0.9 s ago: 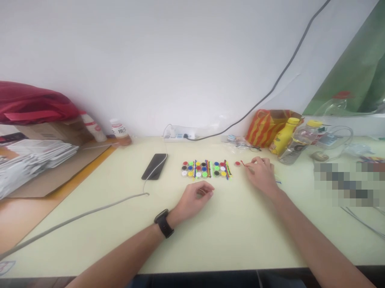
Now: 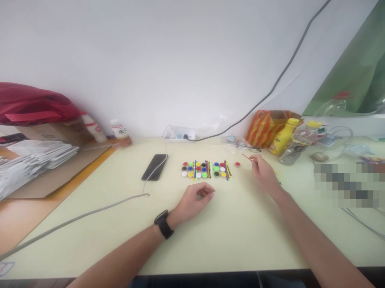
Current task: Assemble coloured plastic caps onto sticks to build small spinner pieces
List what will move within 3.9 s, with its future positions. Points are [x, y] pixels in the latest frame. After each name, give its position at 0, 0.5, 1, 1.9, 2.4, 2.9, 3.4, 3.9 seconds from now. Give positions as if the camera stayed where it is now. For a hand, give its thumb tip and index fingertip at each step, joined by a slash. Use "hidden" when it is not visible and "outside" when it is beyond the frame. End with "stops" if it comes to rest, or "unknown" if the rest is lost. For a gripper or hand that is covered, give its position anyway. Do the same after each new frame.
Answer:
red plastic cap: [238, 164] [238, 164] [231, 188] [215, 200] stops
red arrow stick: [249, 159] [247, 165] [240, 183] [226, 199] stops
left hand: [214, 194]/[215, 195] [214, 195]/[215, 196] [213, 191]/[214, 192] [229, 131]/[237, 148] [198, 114]/[210, 146] [218, 125]/[229, 157] [217, 127]/[219, 148] [218, 146]/[213, 156]
right hand: [253, 162]/[250, 161] [250, 168]/[245, 167] [245, 181]/[242, 186] [224, 140]/[209, 152] [203, 149]/[182, 144] [215, 140]/[222, 176] [206, 140]/[216, 174] [216, 210]/[215, 202]

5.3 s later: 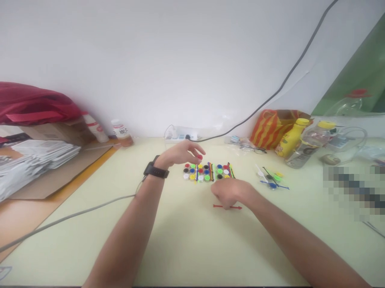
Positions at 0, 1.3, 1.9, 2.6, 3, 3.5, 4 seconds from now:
red plastic cap: [199, 158] [210, 186] [212, 186] [214, 191] stops
red arrow stick: [227, 206] [217, 202] [217, 193] [217, 188] stops
left hand: [202, 163]/[204, 157] [214, 191]/[215, 184] [216, 191]/[218, 185] [219, 196]/[222, 192] [219, 196]/[221, 190] [215, 194]/[216, 188] [216, 197]/[218, 194]
right hand: [233, 209]/[229, 207] [221, 204]/[222, 205] [219, 193]/[218, 197] [221, 190]/[218, 192] [221, 192]/[218, 194] [222, 187]/[221, 187] [223, 188]/[221, 186]

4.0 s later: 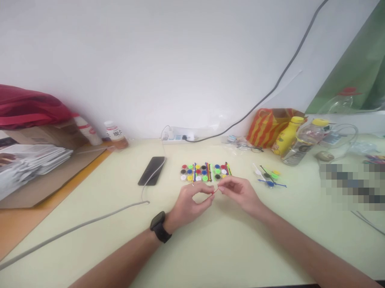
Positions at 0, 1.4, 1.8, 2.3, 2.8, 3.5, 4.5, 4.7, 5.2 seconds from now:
red plastic cap: [213, 193] [216, 190] [214, 191] [213, 191] [215, 193] [254, 167] [258, 171] [258, 172] [247, 185]
red arrow stick: [215, 191] [218, 193] [216, 192] [215, 191] [216, 195] [251, 166] [255, 170] [256, 170] [238, 192]
green arrow spinner: [274, 176] [274, 176] [274, 176] [274, 176] [274, 176] [274, 176] [274, 176] [269, 180] [256, 193]
left hand: [214, 199]/[216, 195] [216, 197]/[215, 191] [214, 192]/[214, 189] [213, 191]/[213, 188] [216, 194]/[214, 190] [217, 196]/[216, 193] [219, 200]/[217, 202] [218, 200]/[217, 202] [215, 196]/[215, 198]
right hand: [220, 189]/[218, 187] [218, 191]/[221, 189] [225, 189]/[222, 170] [224, 188]/[238, 204] [217, 193]/[217, 193] [250, 169]/[248, 169] [237, 175]/[234, 165] [249, 169]/[252, 160] [256, 191]/[248, 182]

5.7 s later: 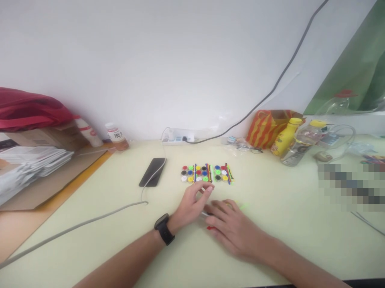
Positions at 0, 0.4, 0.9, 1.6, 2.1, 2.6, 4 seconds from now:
red plastic cap: [231, 205] [210, 229] stops
green arrow spinner: [241, 208] [219, 217] [223, 214] stops
blue arrow spinner: hidden [220, 232] [221, 227] [225, 222] stops
clear plastic bag: hidden hidden [219, 128] [217, 128] [217, 130] [219, 156] [209, 153]
left hand: [211, 188]/[216, 189] [208, 185]/[216, 190] [216, 193]/[223, 195] [202, 183]/[209, 187] [197, 159]/[194, 146] [206, 134]/[207, 141] [217, 168]/[214, 131]
right hand: [212, 232]/[206, 226] [212, 232]/[207, 211] [216, 220]/[216, 209] [216, 127]/[215, 128] [226, 113]/[223, 110] [225, 130]/[225, 130] [214, 143]/[215, 135]

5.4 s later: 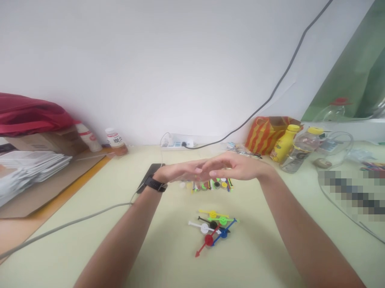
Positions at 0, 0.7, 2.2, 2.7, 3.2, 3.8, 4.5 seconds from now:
yellow arrow spinner: [212, 214] [212, 214] [214, 158] [203, 162] hidden hidden [199, 169]
green arrow spinner: [223, 221] [223, 221] [223, 221] [223, 221] [222, 222] [204, 191] [222, 158]
clear plastic bag: [199, 174] [189, 162] [200, 167] [200, 164] [192, 161] [191, 161] [198, 168]
left hand: [206, 174]/[220, 172] [189, 166]/[196, 155] [200, 179]/[211, 155] [197, 172]/[207, 153] [192, 165]/[200, 155] [194, 165]/[200, 152] [202, 176]/[214, 157]
right hand: [211, 178]/[202, 178] [214, 187]/[214, 188] [217, 156]/[216, 153] [222, 155]/[223, 157] [231, 232]/[226, 217] [212, 195]/[206, 199] [224, 155]/[226, 152]

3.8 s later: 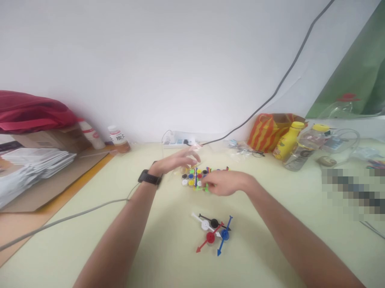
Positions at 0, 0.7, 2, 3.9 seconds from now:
green arrow spinner: [207, 188] [225, 155] [216, 158] hidden
clear plastic bag: [194, 158] [200, 165] [208, 163] [215, 156]
left hand: [196, 163]/[203, 149] [204, 173]/[216, 154] [210, 168]/[220, 152] unknown
right hand: [215, 193]/[208, 196] [227, 153]/[228, 149] [218, 150]/[221, 151] [228, 145]/[228, 147]

